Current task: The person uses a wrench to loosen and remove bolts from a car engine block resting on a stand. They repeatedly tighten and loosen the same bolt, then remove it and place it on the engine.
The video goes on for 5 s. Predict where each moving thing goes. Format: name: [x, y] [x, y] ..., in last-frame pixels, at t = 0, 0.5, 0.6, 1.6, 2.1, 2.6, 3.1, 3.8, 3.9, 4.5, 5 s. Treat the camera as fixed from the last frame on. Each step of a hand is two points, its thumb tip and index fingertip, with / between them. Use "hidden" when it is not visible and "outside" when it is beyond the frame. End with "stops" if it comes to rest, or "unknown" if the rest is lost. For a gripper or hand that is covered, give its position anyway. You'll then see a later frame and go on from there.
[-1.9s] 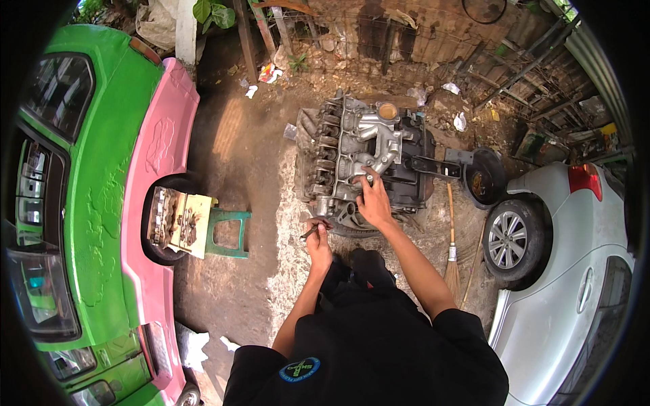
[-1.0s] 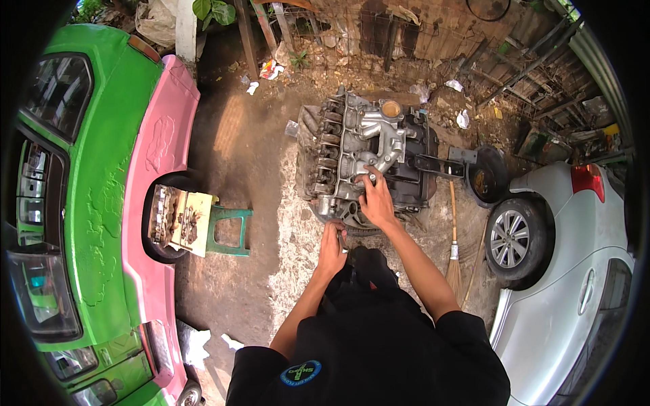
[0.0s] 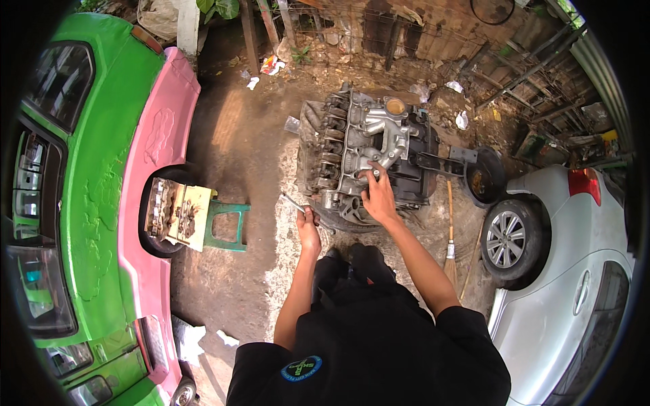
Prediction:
metal wrench: [298, 206] [328, 196] [329, 197] [328, 200] [312, 208] [309, 223] [319, 237] [342, 228] [342, 226] [310, 212] [305, 217]
left hand: [306, 208]/[311, 209] [336, 205]/[328, 203] [335, 203]/[327, 202] [334, 204]/[326, 202] [320, 212]/[319, 208] [320, 220]/[320, 218] [329, 228]/[331, 224] [343, 225]/[348, 216] [341, 224]/[345, 215] [299, 206]/[301, 207] [307, 217]/[308, 214]
right hand: [367, 192]/[362, 178] [367, 192]/[362, 178] [367, 192]/[362, 177] [362, 204]/[362, 178] [364, 204]/[362, 180] [365, 204]/[361, 181] [367, 203]/[362, 185] [369, 205]/[363, 192] stops

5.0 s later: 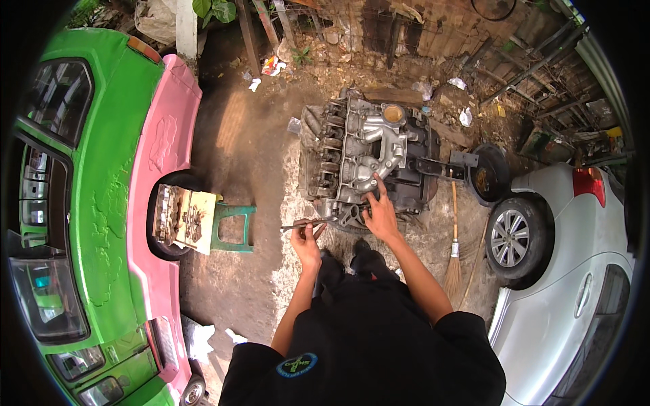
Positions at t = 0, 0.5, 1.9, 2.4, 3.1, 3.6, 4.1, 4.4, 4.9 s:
metal wrench: [307, 224] [324, 238] [304, 220] [301, 221] [332, 241] [298, 215] [305, 218] [300, 226] [328, 239]
left hand: [308, 224]/[309, 221] [327, 236]/[331, 230] [300, 216]/[301, 215] [304, 221]/[304, 218] [328, 238]/[339, 233] [306, 216]/[308, 213] [301, 216]/[300, 215] [297, 221]/[299, 220] [326, 239]/[335, 231]

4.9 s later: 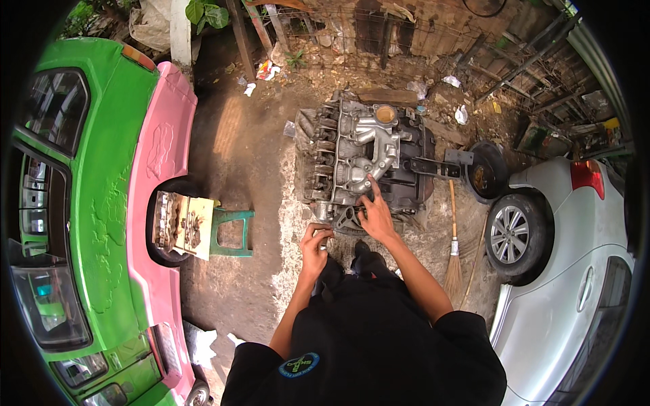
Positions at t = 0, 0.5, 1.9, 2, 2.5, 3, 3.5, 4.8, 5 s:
metal wrench: [324, 242] [329, 242] [311, 225] [308, 226] [300, 226] [323, 241] [328, 244] [311, 228] [309, 227]
left hand: [322, 241]/[331, 233] [325, 245]/[337, 239] [305, 224]/[307, 221] [303, 224]/[305, 221] [306, 225]/[308, 225] [322, 240]/[331, 234] [326, 243]/[335, 237] [306, 228]/[311, 224] [303, 225]/[306, 221]

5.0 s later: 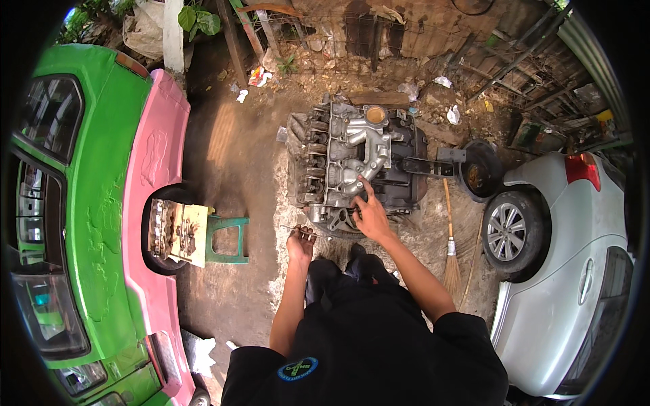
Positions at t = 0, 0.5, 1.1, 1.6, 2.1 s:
metal wrench: [304, 231] [311, 211] [311, 211] [305, 221] [304, 225]
left hand: [298, 229]/[301, 225] [325, 217]/[316, 214] [322, 218]/[316, 218] [318, 225]/[315, 226] [317, 227]/[316, 226]

